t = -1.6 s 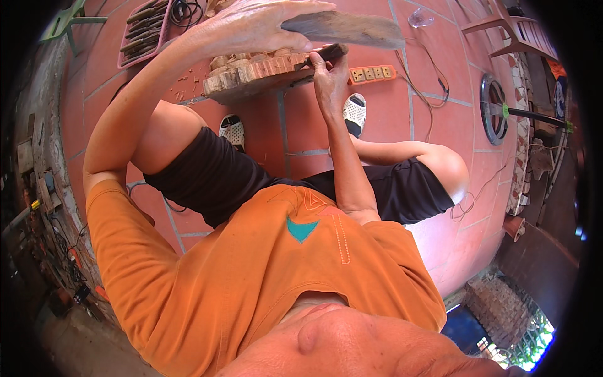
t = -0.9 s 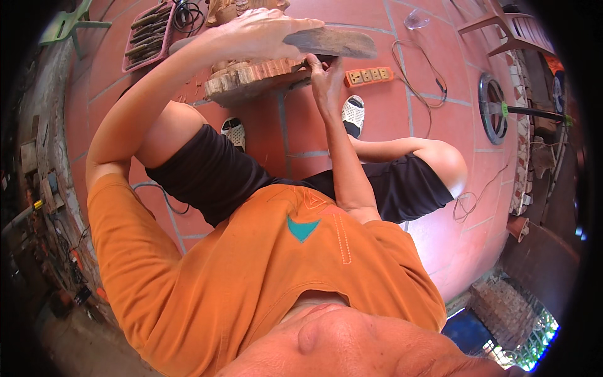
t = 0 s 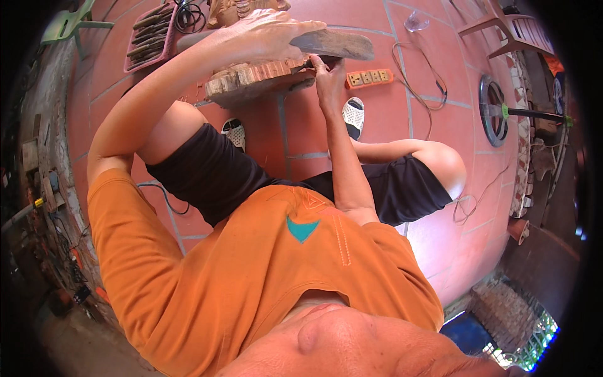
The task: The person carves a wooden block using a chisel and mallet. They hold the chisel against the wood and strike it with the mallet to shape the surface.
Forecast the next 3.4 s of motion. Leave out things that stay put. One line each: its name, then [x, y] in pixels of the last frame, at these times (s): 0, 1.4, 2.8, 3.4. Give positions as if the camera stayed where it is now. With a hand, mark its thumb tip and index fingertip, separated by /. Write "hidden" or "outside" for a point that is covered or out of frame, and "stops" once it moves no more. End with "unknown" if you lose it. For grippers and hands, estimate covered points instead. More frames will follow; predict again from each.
long wooden mallet: [292, 41] [194, 72] [228, 110] [226, 110]
dark-handled chisel: [323, 61] [323, 54] [306, 38] [294, 46]
left hand: [295, 50]/[324, 21] [225, 44]/[217, 0] [241, 108]/[238, 110] [240, 109]/[234, 112]
right hand: [312, 56]/[321, 52] [317, 45]/[321, 50] [298, 42]/[307, 33] [283, 50]/[290, 37]

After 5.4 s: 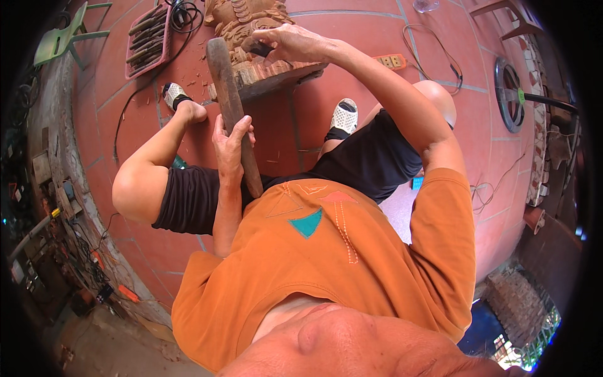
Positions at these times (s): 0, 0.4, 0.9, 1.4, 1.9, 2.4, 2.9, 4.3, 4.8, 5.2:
long wooden mallet: hidden hidden [215, 108] [209, 105] [224, 111] [233, 110] [241, 109] [227, 110] [223, 106] [236, 110]
dark-handled chisel: [261, 49] [262, 49] [261, 53] [262, 53] [273, 34] [269, 43] [268, 47] [270, 52] stops
right hand: [264, 66]/[246, 40] [264, 66]/[244, 39] [263, 64]/[247, 41] [268, 66]/[248, 42] [275, 48]/[267, 26] [269, 58]/[260, 32] [271, 60]/[257, 35] [276, 65]/[260, 40] [276, 65]/[259, 39] [272, 65]/[255, 42]

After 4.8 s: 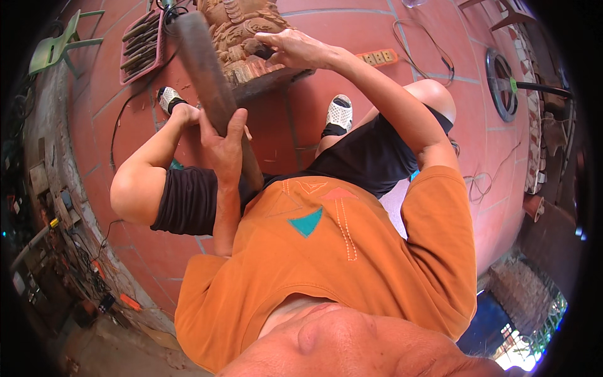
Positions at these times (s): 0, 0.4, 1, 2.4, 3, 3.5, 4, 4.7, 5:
long wooden mallet: [219, 104] [232, 107] [219, 107] [221, 114] [221, 112] [223, 113] stops
dark-handled chisel: [264, 52] [261, 51] [261, 55] [279, 34] [286, 43] [289, 43] [284, 49] [317, 10] [303, 10]
left hand: [242, 109]/[228, 103] [251, 110]/[240, 107] [245, 110]/[232, 107] [237, 117]/[229, 113] [240, 114]/[231, 110] [241, 115]/[233, 113] stops
right hand: [268, 63]/[251, 38] [265, 63]/[247, 40] [267, 66]/[248, 44] [281, 46]/[271, 25] [290, 63]/[287, 49] [290, 59]/[293, 47] [291, 58]/[294, 51] [321, 21]/[324, 12] [297, 23]/[297, 19]

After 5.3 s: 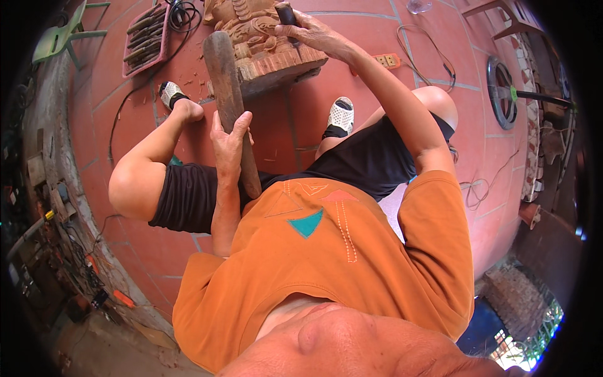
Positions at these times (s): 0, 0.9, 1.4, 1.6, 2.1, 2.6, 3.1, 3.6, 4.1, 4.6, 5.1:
long wooden mallet: [231, 110] [234, 110] [234, 110] [237, 111] [236, 111] [234, 109] [226, 100] [223, 99] [238, 108] stops
dark-handled chisel: [287, 21] [290, 33] [300, 26] [301, 29] [302, 31] [290, 33] [268, 44] [270, 44] [305, 21] [293, 34] [299, 31]
left hand: [249, 112]/[240, 111] [252, 112]/[243, 113] [252, 112]/[244, 112] [254, 114]/[245, 114] [254, 114]/[245, 113] [251, 113]/[243, 113] [246, 105]/[237, 103] [249, 104]/[238, 99] [256, 112]/[248, 112] stops
right hand: [275, 29]/[275, 21] [277, 41]/[278, 32] [291, 31]/[289, 23] [288, 34]/[286, 28] [291, 34]/[290, 29] [277, 44]/[276, 31] [271, 58]/[259, 36] [271, 59]/[259, 35] [296, 31]/[292, 20] [285, 44]/[281, 34] [290, 43]/[289, 33]

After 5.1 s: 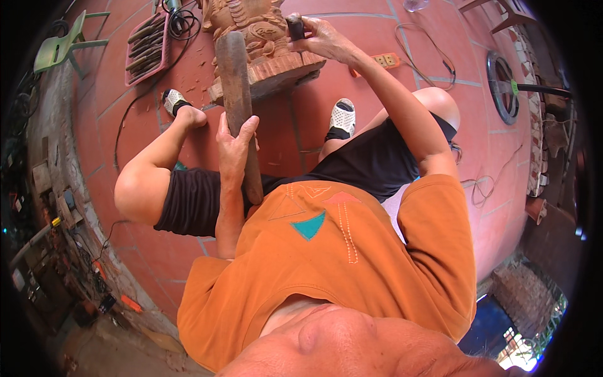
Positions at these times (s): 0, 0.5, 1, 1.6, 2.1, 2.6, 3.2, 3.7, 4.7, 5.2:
long wooden mallet: [238, 112] [236, 110] [218, 16] [261, 40] [249, 28] [262, 23] [276, 21] [282, 32] [263, 20] [259, 14]
dark-handled chisel: [297, 34] [293, 38] [290, 39] [305, 47] [321, 41] [316, 43] [317, 44] [321, 46] [313, 44] [310, 38]
left hand: [256, 116]/[248, 116] [252, 117]/[244, 112] [237, 36]/[226, 5] [272, 49]/[267, 19] [263, 42]/[250, 23] [277, 35]/[264, 15] [292, 35]/[280, 10] [297, 42]/[289, 15] [275, 34]/[259, 13] [274, 26]/[261, 3]
right hand: [288, 46]/[286, 36] [285, 50]/[282, 40] [280, 49]/[280, 41] [292, 53]/[293, 48] [312, 39]/[318, 33] [307, 42]/[312, 36] [304, 43]/[309, 37] [305, 44]/[309, 40] [303, 44]/[309, 37] [298, 41]/[303, 34]

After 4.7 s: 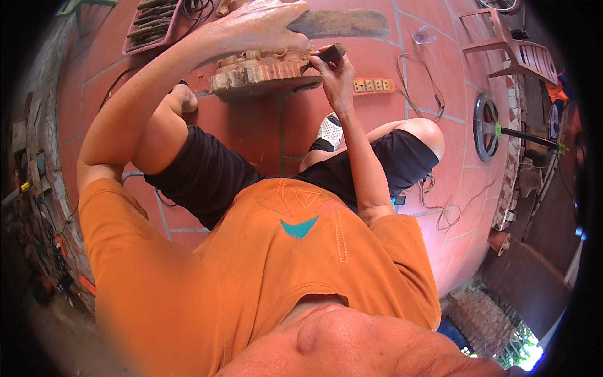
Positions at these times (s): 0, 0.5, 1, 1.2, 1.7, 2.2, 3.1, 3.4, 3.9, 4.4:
long wooden mallet: [292, 25] [292, 18] [287, 19] [286, 20] [278, 39] [278, 40] [263, 15] [265, 16] [267, 22] [286, 35]
dark-handled chisel: [324, 57] [324, 51] [319, 51] [316, 53] [310, 58] [310, 56] [332, 44] [333, 49] [326, 54] [322, 55]
left hand: [302, 42]/[289, 16] [304, 35]/[296, 7] [300, 35]/[291, 8] [301, 38]/[287, 12] [292, 55]/[285, 27] [283, 54]/[282, 27] [273, 33]/[261, 1] [276, 35]/[260, 6] [281, 38]/[263, 14] [290, 48]/[284, 21]
right hand: [316, 55]/[322, 50] [312, 51]/[318, 46] [306, 53]/[314, 46] [303, 55]/[312, 45] [294, 58]/[303, 50] [296, 58]/[303, 49] [320, 45]/[329, 39] [322, 48]/[329, 42] [317, 53]/[322, 46] [314, 52]/[318, 45]

